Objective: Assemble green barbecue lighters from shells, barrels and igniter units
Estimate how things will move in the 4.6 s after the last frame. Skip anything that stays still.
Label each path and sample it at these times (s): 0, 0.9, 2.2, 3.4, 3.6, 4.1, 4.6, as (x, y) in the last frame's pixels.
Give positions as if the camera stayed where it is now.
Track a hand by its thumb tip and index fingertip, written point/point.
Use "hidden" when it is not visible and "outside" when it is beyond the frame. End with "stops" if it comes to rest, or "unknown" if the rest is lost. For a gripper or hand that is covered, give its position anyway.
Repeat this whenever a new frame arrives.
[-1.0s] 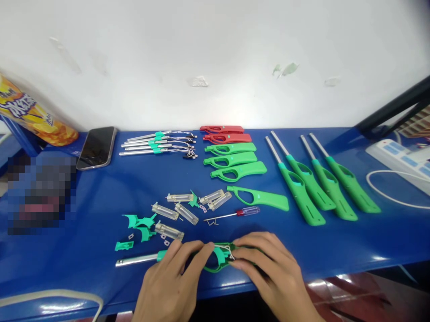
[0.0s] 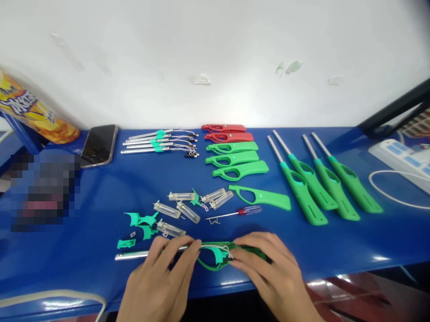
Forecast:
metal barrel with teal collar and wires: (152, 254) (151, 253) (149, 258) (147, 262) (147, 262) (152, 260) (150, 256)
left hand: (180, 262)/(197, 245) (203, 272)/(215, 260) (205, 271)/(216, 257) (205, 270)/(217, 255) (203, 274)/(216, 260) (163, 268)/(179, 251) (168, 259)/(184, 252)

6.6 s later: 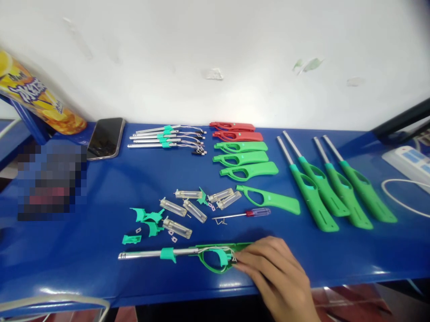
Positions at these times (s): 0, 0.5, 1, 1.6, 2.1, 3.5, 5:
clear plastic gas tank: (229, 199) (229, 199) (229, 199) (230, 203) (258, 220) (233, 270) (220, 269)
small metal valve lever: (173, 237) (173, 237) (173, 237) hidden hidden (219, 259) hidden
right hand: (242, 262)/(236, 259) (242, 262)/(236, 260) (252, 224)/(242, 218) (236, 202)/(234, 198) (263, 224)/(256, 213) (236, 267)/(233, 265) (240, 263)/(225, 259)

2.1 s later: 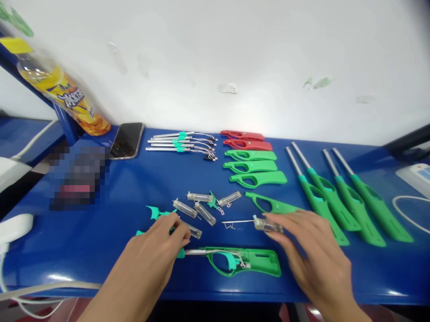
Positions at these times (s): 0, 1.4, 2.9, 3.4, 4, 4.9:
clear plastic gas tank: (268, 225) (242, 271) (230, 270) (232, 275) (241, 280) (276, 292)
small metal valve lever: hidden (230, 258) hidden hidden (235, 286) (277, 311)
left hand: (171, 234)/(182, 241) (226, 254)/(230, 261) (213, 263)/(223, 246) (229, 269)/(228, 250) (232, 274)/(234, 256) (190, 254)/(203, 250)
right hand: (273, 229)/(266, 217) (245, 269)/(243, 266) (249, 266)/(235, 260) (251, 270)/(234, 263) (259, 269)/(243, 268) (253, 260)/(271, 289)

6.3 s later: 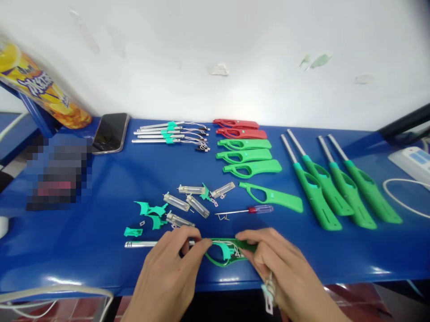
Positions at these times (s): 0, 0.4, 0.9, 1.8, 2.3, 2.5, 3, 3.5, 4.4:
open green lighter shell: (239, 250) (234, 250) (233, 250) (233, 250) (238, 249) (244, 248) (247, 244) (244, 248) (242, 247)
metal barrel with teal collar and wires: (156, 243) (152, 245) (148, 249) (146, 249) (153, 248) (157, 247) (163, 244) stops
clear plastic gas tank: (269, 288) (252, 291) (251, 295) (258, 270) (276, 266) (302, 268) (271, 242) (255, 241) (254, 241)
small metal valve lever: (269, 306) (247, 310) (248, 318) (260, 290) (284, 290) (311, 288) (259, 244) hidden hidden
left hand: (192, 245)/(209, 241) (191, 243)/(209, 241) (190, 243)/(208, 242) (209, 239)/(214, 225) (218, 237)/(223, 230) (228, 238)/(231, 230) (230, 236)/(237, 236) (222, 240)/(236, 235) (223, 244)/(235, 238)
right hand: (254, 253)/(259, 276) (245, 254)/(241, 259) (240, 250)/(237, 265) (232, 239)/(251, 264) (242, 237)/(267, 267) (258, 235)/(286, 265) (278, 241)/(268, 244) (256, 238)/(251, 241) (252, 239)/(247, 238)

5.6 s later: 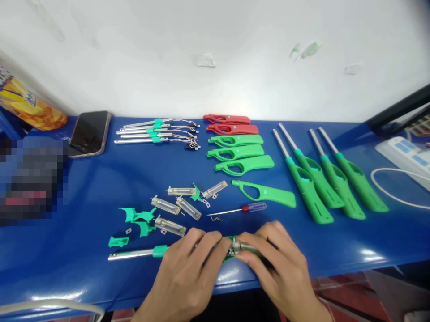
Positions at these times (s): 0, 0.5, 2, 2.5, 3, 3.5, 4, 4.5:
metal barrel with teal collar and wires: (148, 252) (149, 251) (154, 251) (154, 251) (157, 250) (160, 249) (159, 247) (163, 248)
clear plastic gas tank: (245, 246) (244, 242) (249, 243) (250, 244) (248, 241) (248, 241) (248, 240) (245, 237)
right hand: (241, 249)/(237, 243) (247, 244)/(238, 238) (249, 243)/(241, 240) (250, 243)/(242, 242) (243, 246)/(241, 237) (244, 242)/(241, 237) (244, 242)/(241, 237) (242, 239)/(238, 234)

